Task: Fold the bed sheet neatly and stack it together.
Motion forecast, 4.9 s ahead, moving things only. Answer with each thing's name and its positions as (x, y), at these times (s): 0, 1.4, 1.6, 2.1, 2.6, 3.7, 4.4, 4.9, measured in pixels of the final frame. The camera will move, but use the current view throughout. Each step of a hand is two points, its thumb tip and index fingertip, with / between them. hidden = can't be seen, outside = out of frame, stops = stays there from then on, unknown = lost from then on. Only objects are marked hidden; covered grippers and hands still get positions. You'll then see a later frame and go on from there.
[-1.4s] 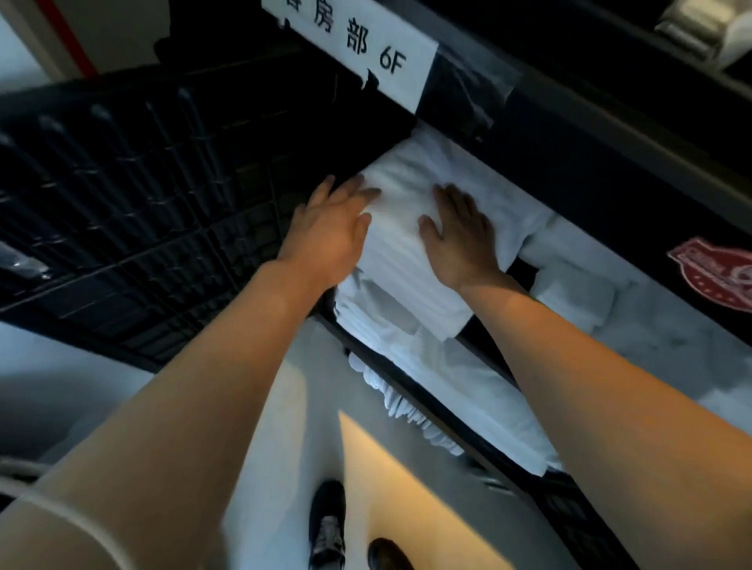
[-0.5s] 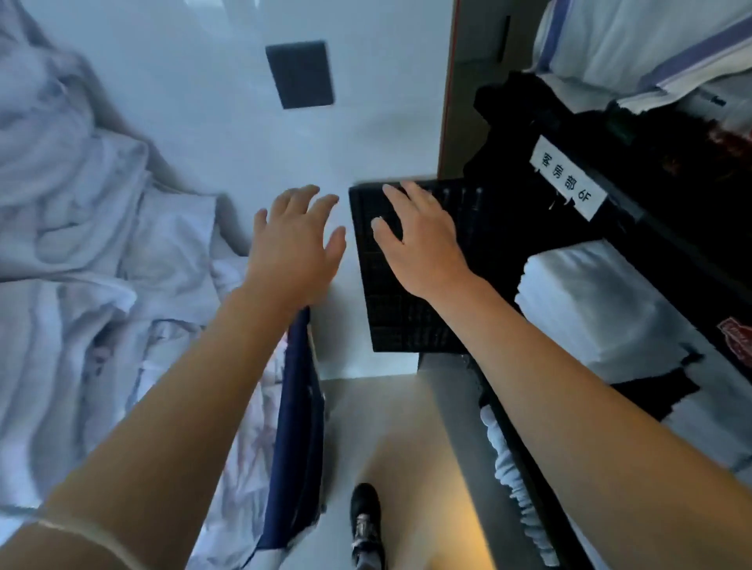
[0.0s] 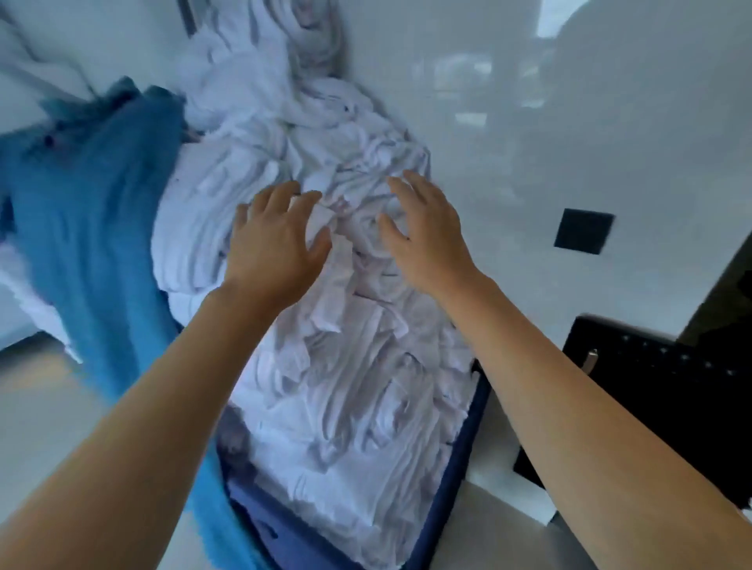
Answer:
left hand: (325, 228)/(313, 194) outside outside outside outside outside outside outside
right hand: (382, 216)/(392, 183) outside outside outside outside outside outside outside

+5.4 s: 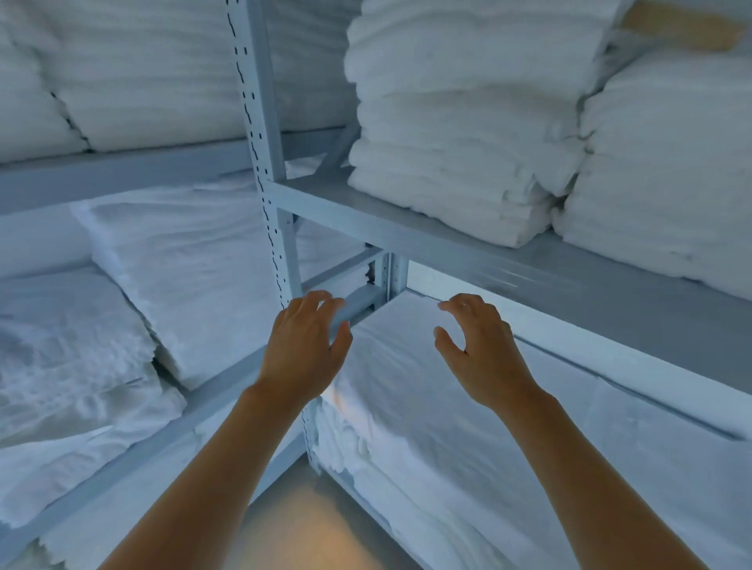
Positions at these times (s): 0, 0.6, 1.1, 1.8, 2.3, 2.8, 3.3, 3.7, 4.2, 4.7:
white bed sheet: (452, 417) (452, 417) (452, 417) (452, 417) (452, 417) (452, 417) (452, 417) (433, 395) (447, 401) (435, 388)
left hand: (342, 322)/(340, 305) (402, 384)/(402, 372) (437, 413)/(440, 393) (437, 421)/(436, 401) (435, 422)/(434, 402) (514, 505)/(512, 476) (552, 512)/(525, 478) (524, 497)/(526, 486) (547, 500)/(554, 490) (497, 438)/(501, 437)
right hand: (440, 329)/(442, 307) (468, 401)/(472, 388) (461, 425)/(472, 405) (471, 435)/(485, 415) (507, 456)/(523, 439) (536, 444)/(556, 436) (541, 440)/(541, 424) (547, 434)/(550, 424) (589, 437)/(592, 418) (555, 377)/(560, 359)

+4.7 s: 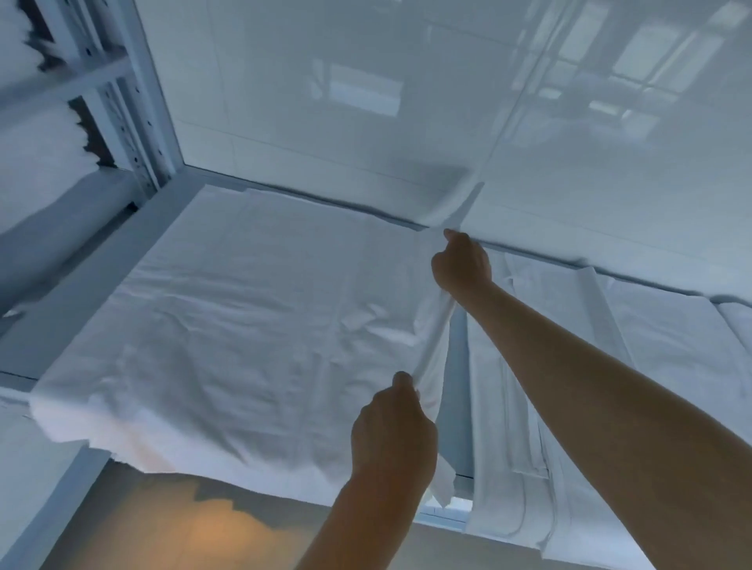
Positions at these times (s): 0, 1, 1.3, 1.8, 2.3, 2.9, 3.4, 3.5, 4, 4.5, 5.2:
white bed sheet: (276, 335) (226, 343) (224, 340) (263, 349) (297, 359) (303, 360) (298, 370) (299, 375) (303, 399) (304, 390) (303, 393)
left hand: (404, 394)/(412, 392) outside/(9, 386) (119, 363)/(129, 331) (209, 384)/(211, 352) (259, 332)/(256, 301) (245, 329)/(250, 300) (242, 353)/(248, 321) (241, 363)/(248, 330) (233, 464)/(235, 403) (244, 458)/(244, 381) (247, 465)/(244, 379)
right hand: (451, 259)/(449, 229) (153, 257)/(180, 232) (233, 303)/(249, 277) (270, 333)/(287, 303) (308, 366)/(323, 330) (346, 295)/(365, 273) (345, 346)/(353, 317) (348, 370)/(352, 337) (346, 456)/(360, 403) (340, 483)/(357, 395) (330, 490)/(355, 404)

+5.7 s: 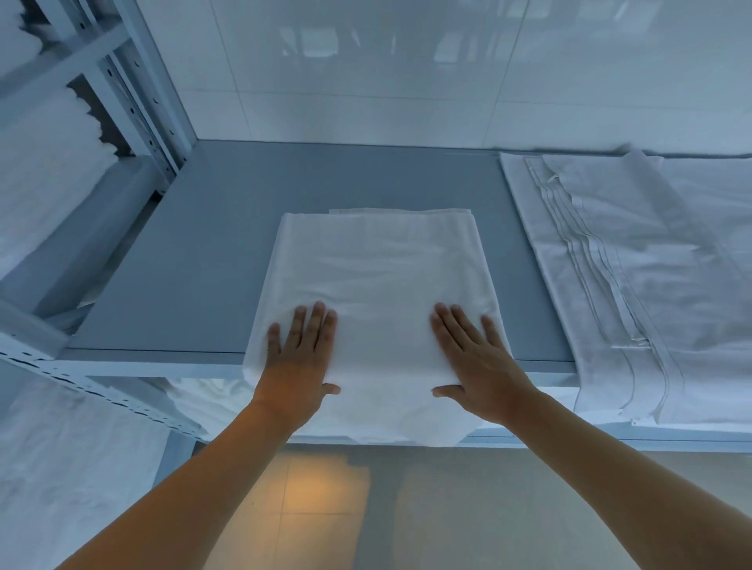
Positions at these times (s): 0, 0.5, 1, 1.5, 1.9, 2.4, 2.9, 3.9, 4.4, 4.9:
white bed sheet: (378, 323) (373, 318) (370, 138) (365, 279) (372, 282) (378, 291) (377, 304) (292, 263) (258, 250) (237, 231)
left hand: (339, 381)/(325, 309) (294, 248)/(305, 231) (266, 169)/(295, 103) (375, 296)/(370, 264) (367, 289)/(371, 259) (376, 298)/(373, 267) (349, 291)/(364, 262) (234, 273)/(234, 244) (190, 257)/(191, 227) (365, 256)/(363, 228)
right hand: (432, 391)/(439, 312) (457, 248)/(456, 230) (503, 160)/(478, 111) (381, 281)/(377, 250) (408, 260)/(417, 232) (418, 289)/(425, 273) (412, 289)/(422, 253) (290, 278)/(302, 242) (246, 261)/(259, 228) (432, 265)/(439, 236)

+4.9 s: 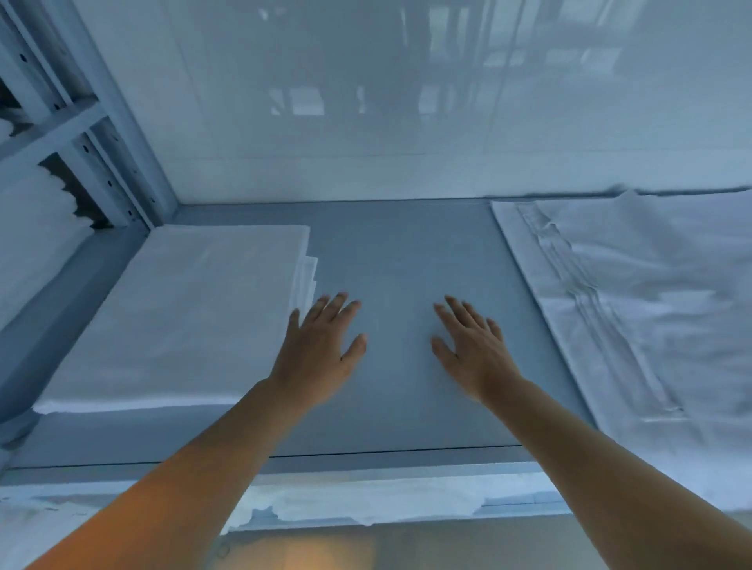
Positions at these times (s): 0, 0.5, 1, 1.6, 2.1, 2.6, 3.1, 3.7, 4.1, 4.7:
white bed sheet with stitched hems: (658, 323) (658, 323) (718, 335) (623, 339) (565, 341) (554, 341) (543, 340) (540, 343) (540, 343) (545, 350)
left hand: (361, 332)/(358, 299) (630, 339)/(611, 306) (666, 365)/(651, 326) (542, 360)/(533, 323) (488, 368)/(483, 331) (619, 355)/(597, 316) (607, 361)/(589, 323) outside/(737, 341) outside outside
right hand: (435, 334)/(440, 299) (677, 340)/(676, 307) (700, 368)/(694, 329) (571, 365)/(574, 325) (548, 360)/(548, 325) (647, 351)/(643, 316) (669, 366)/(669, 329) outside (748, 277)/(737, 254) (720, 255)/(720, 254)

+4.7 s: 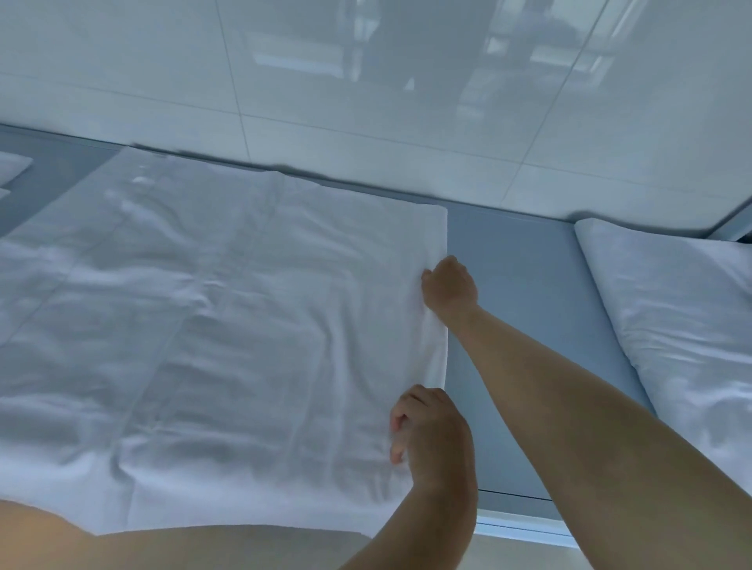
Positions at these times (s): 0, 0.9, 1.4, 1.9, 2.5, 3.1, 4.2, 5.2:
white bed sheet with stitched hems: (211, 335) (218, 335) (176, 328) (120, 312) (123, 349) (157, 331) (152, 361) (171, 355)
left hand: (412, 444)/(407, 423) (416, 506)/(412, 465) (330, 416)/(329, 407) (82, 360)/(71, 334) outside outside (16, 346)/(45, 297) outside/(25, 368)
right hand: (434, 271)/(446, 271) (433, 255)/(434, 239) (397, 215)/(398, 200) (275, 148)/(269, 122) outside/(0, 127) (85, 274)/(116, 245) (94, 350)/(119, 301) (84, 478)/(105, 391)

